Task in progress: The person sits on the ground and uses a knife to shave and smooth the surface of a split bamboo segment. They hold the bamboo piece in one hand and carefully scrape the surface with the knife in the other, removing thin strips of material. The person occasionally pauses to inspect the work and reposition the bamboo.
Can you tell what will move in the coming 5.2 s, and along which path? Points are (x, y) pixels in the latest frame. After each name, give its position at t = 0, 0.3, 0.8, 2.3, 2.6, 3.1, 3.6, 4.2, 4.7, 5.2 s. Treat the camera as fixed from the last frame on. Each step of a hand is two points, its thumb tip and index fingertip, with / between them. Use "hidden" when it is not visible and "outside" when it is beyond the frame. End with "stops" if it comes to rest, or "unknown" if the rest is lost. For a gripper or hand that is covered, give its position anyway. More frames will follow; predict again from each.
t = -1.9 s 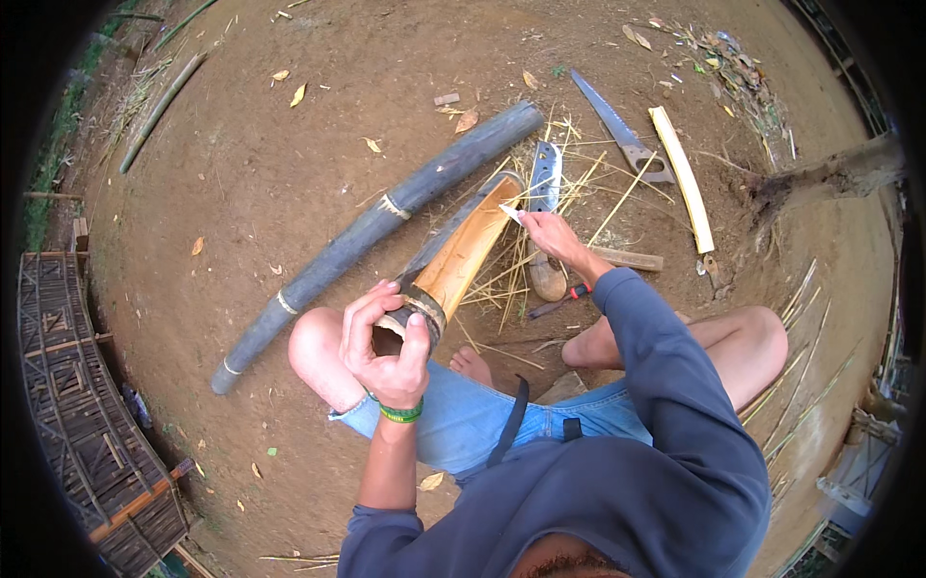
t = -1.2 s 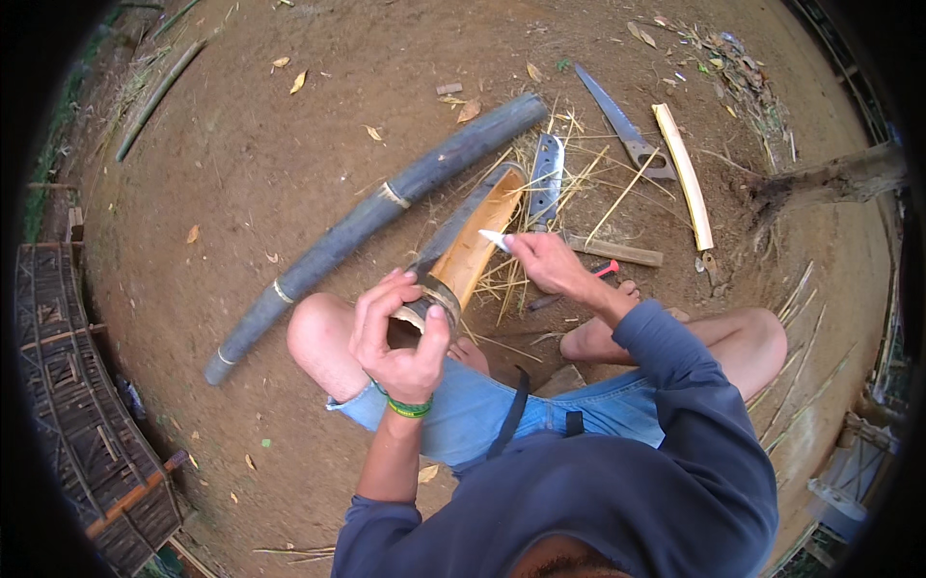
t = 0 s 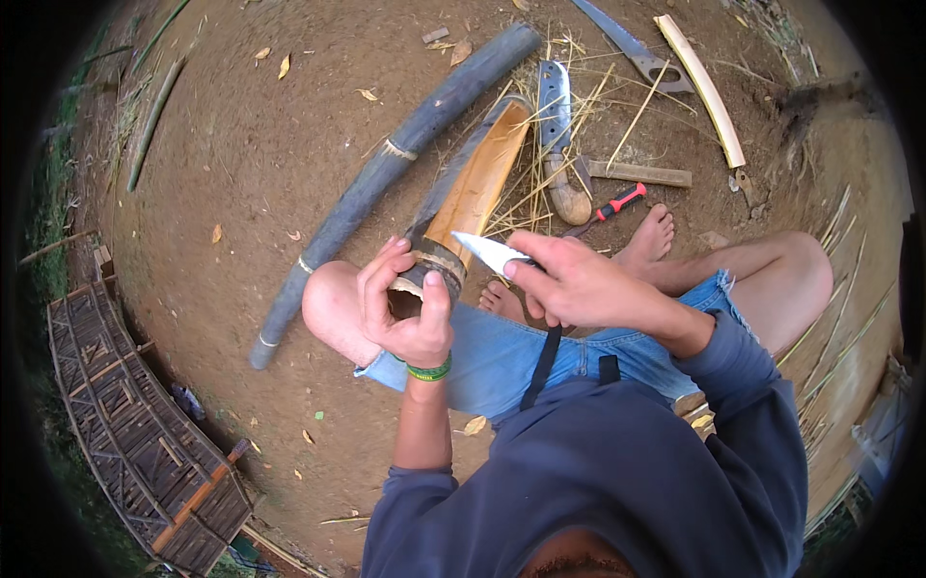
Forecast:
split bamboo segment: (469, 195) (473, 190) (458, 195) (447, 155) (430, 148) (425, 177) (449, 230) (382, 87) (365, 83) (363, 100)
small carving knife: (496, 256) (488, 280) (524, 213) hidden (602, 118) (524, 154) (475, 214) (541, 99) (541, 114) (528, 134)
left hand: (432, 274)/(408, 258) (441, 280)/(417, 263) (400, 267)/(385, 255) (425, 217)/(394, 190) (372, 188)/(346, 166) (364, 218)/(336, 189) (388, 293)/(423, 287) (439, 209)/(366, 181) (371, 159)/(322, 119) (398, 185)/(348, 150)
right hand: (512, 271)/(512, 272) (515, 304)/(517, 285) (529, 241)/(536, 223) (579, 124)/(579, 119) (597, 125)/(606, 124) (512, 162)/(512, 168) (448, 234)/(459, 227) (520, 109)/(524, 112) (524, 126)/(528, 130) (510, 148)/(517, 151)

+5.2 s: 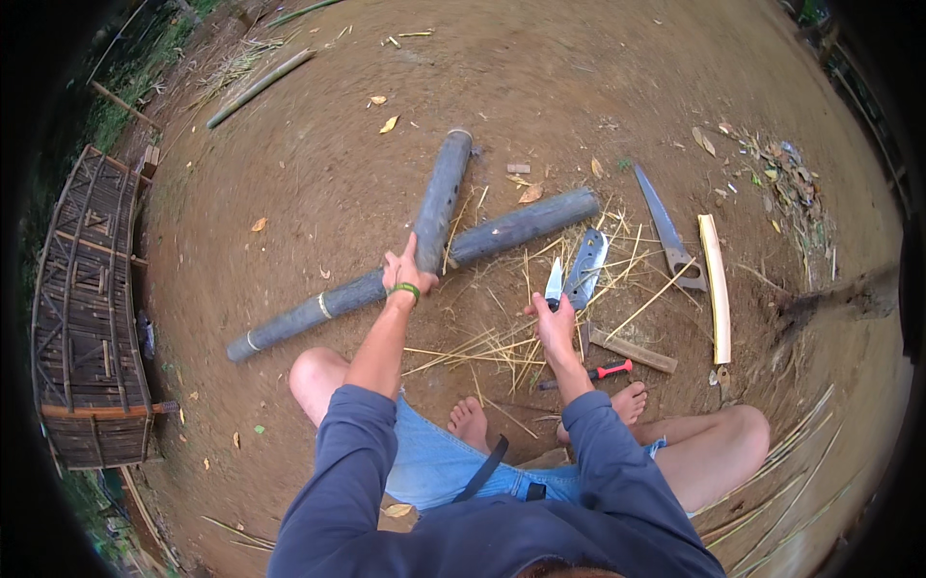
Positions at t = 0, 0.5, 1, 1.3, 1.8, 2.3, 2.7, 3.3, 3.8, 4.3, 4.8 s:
split bamboo segment: (440, 198) (447, 221) (453, 265) (495, 263) (496, 263) (483, 299) (466, 380) (484, 358) (485, 337) (492, 324) (485, 294)
small carving knife: (554, 288) (555, 280) (542, 283) (551, 268) (518, 320) (505, 382) (473, 452) (495, 402) (526, 357) (537, 331) (526, 308)
left hand: (433, 281)/(408, 232) (435, 261)/(461, 255) (464, 324)/(489, 317) (500, 344)/(505, 334) (505, 349)/(491, 334) (487, 398)/(451, 361) (438, 453)/(408, 411) (468, 436)/(440, 388) (465, 413)/(430, 364) (463, 388)/(427, 341) (439, 276)/(417, 260)
right hand: (535, 294)/(540, 298) (536, 288)/(541, 290) (541, 297)/(540, 298) (555, 286)/(552, 285) (531, 328)/(526, 314) (526, 395)/(526, 379) (489, 470)/(500, 455) (519, 425)/(517, 408) (550, 380)/(551, 370) (551, 348)/(554, 345) (545, 327)/(541, 314)

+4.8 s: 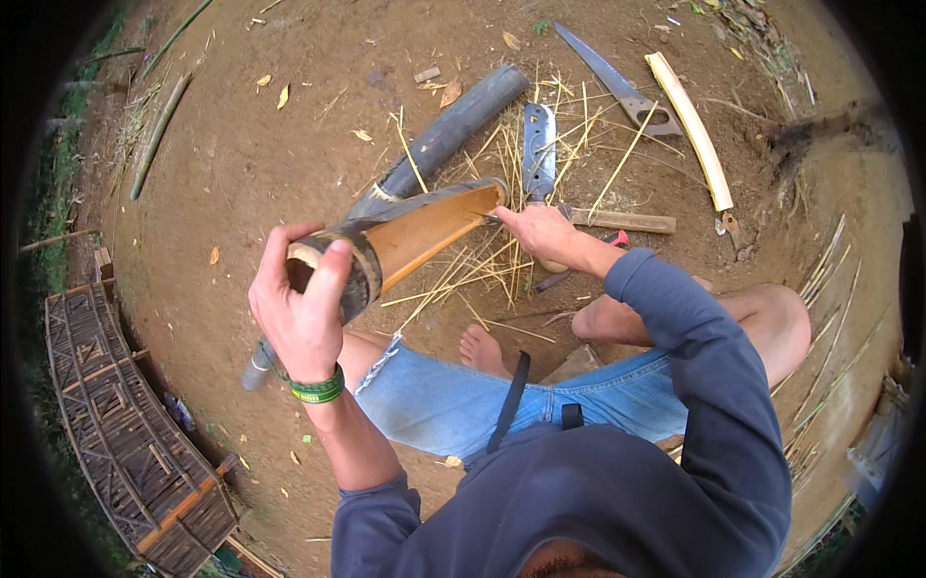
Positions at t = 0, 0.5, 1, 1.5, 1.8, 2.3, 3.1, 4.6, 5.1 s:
split bamboo segment: (408, 238) (435, 226) (433, 235) (432, 241) (434, 243) (421, 232) (401, 199) (429, 202) (423, 192)
small carving knife: (489, 215) (514, 201) (498, 215) (512, 202) (520, 205) (514, 215) (500, 198) (513, 204) (509, 223)
left hand: (342, 247)/(319, 237) (401, 222)/(361, 204) (416, 280)/(375, 240) (404, 255)/(367, 228) (409, 284)/(370, 242) (412, 320)/(372, 262) (302, 173)/(294, 185) (373, 201)/(344, 182) (404, 219)/(366, 182)
right hand: (516, 228)/(508, 215) (523, 211)/(521, 205) (521, 227)/(516, 219) (519, 215)/(523, 212) (528, 208)/(534, 209) (516, 217)/(526, 224) (509, 210)/(516, 212) (515, 207)/(523, 214) (507, 225)/(510, 236)

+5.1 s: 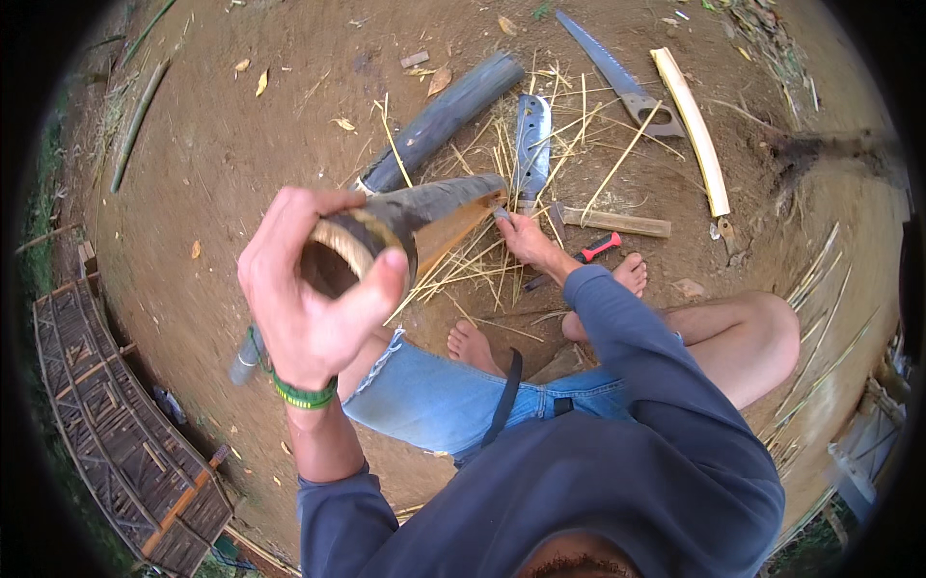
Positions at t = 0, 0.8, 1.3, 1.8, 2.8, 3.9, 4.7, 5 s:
split bamboo segment: (417, 224) (452, 171) (447, 174) (418, 207) (392, 211) (409, 251) (408, 262) (419, 273)
small carving knife: (501, 215) (505, 201) (477, 189) (490, 193) (454, 198) (443, 212) (439, 232) (454, 233)
left hand: (396, 260)/(351, 210) (349, 126)/(366, 86) (392, 83)/(365, 88) (318, 136)/(313, 160) (279, 152)/(290, 160) (291, 214)/(310, 219) (313, 256)/(317, 253) (338, 277)/(341, 269)
right hand: (498, 217)/(500, 228) (504, 215)/(507, 217) (487, 213)/(494, 221) (498, 193)/(493, 204) (468, 205)/(462, 219) (454, 221)/(453, 242) (453, 239)/(450, 246) (470, 233)/(473, 247)

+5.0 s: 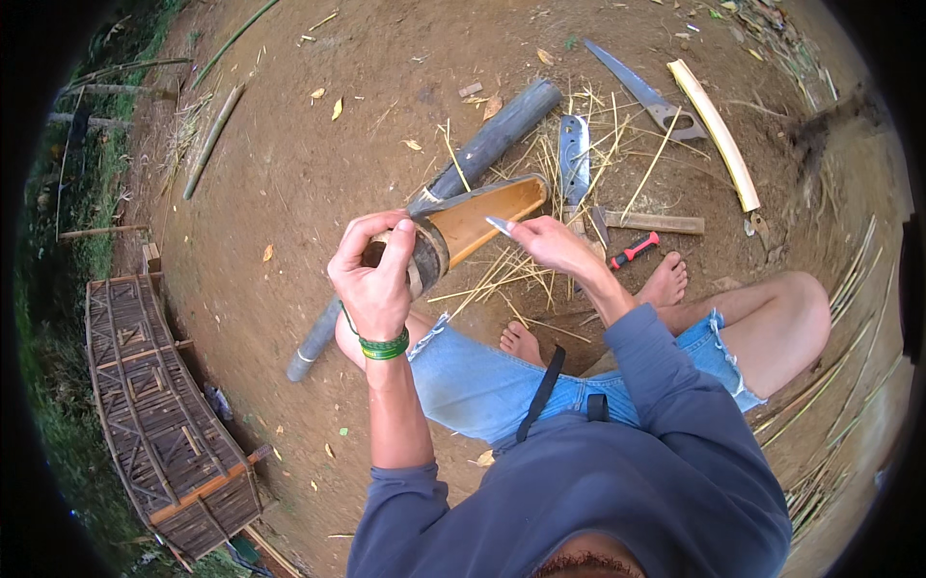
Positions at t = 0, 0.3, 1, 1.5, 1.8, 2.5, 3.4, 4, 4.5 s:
small carving knife: (501, 225) (467, 256) (483, 247) (513, 228) (488, 251) (474, 273) (458, 302) (521, 242) (510, 254)
left hand: (400, 223)/(403, 219) (404, 230)/(404, 224) (411, 233)/(408, 227) (418, 236)/(413, 232) (423, 247)/(417, 240) (415, 253)/(412, 250) (406, 264)/(401, 260) (385, 264)/(384, 259) (380, 266)/(375, 249)
right hand: (513, 223)/(518, 240) (479, 257)/(502, 276) (494, 246)/(507, 268) (517, 222)/(527, 241) (501, 255)/(518, 277) (486, 270)/(501, 290) (468, 325)/(481, 316) (529, 253)/(539, 255) (522, 267)/(529, 266)

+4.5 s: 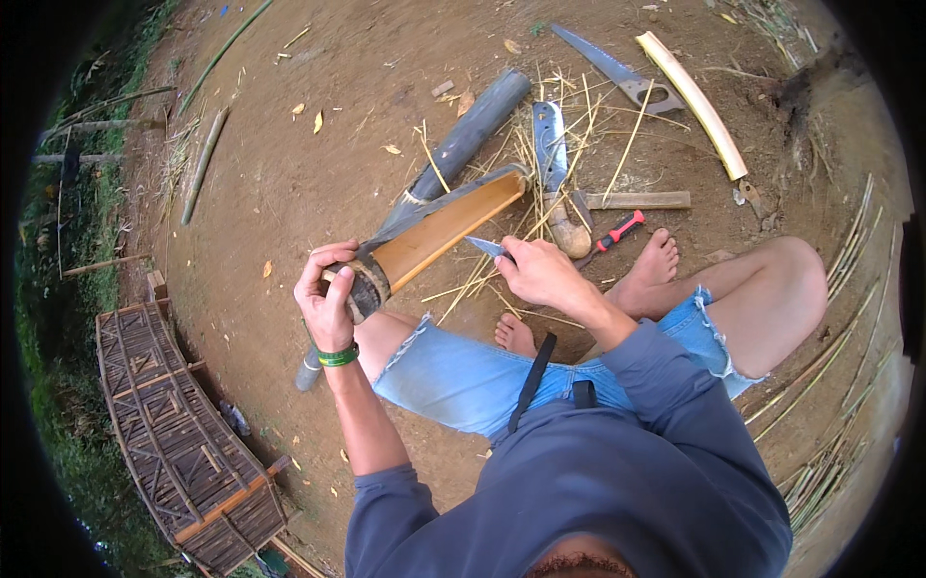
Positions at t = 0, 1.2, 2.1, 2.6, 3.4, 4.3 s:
split bamboo segment: (431, 236) (464, 230) (484, 217) (445, 226) (359, 148) (491, 155)
small carving knife: (488, 247) (533, 172) (585, 102) (628, 46) (710, 64) (722, 73)
left hand: (354, 272)/(350, 256) (473, 284)/(452, 250) (450, 249)/(422, 217) (380, 276)/(345, 236) (216, 244)/(194, 228) (416, 208)/(393, 205)
right hand: (501, 259)/(509, 257) (547, 185)/(549, 184) (567, 192)/(569, 189) (652, 63)/(647, 56) (716, 80)/(716, 84) (724, 89)/(724, 89)

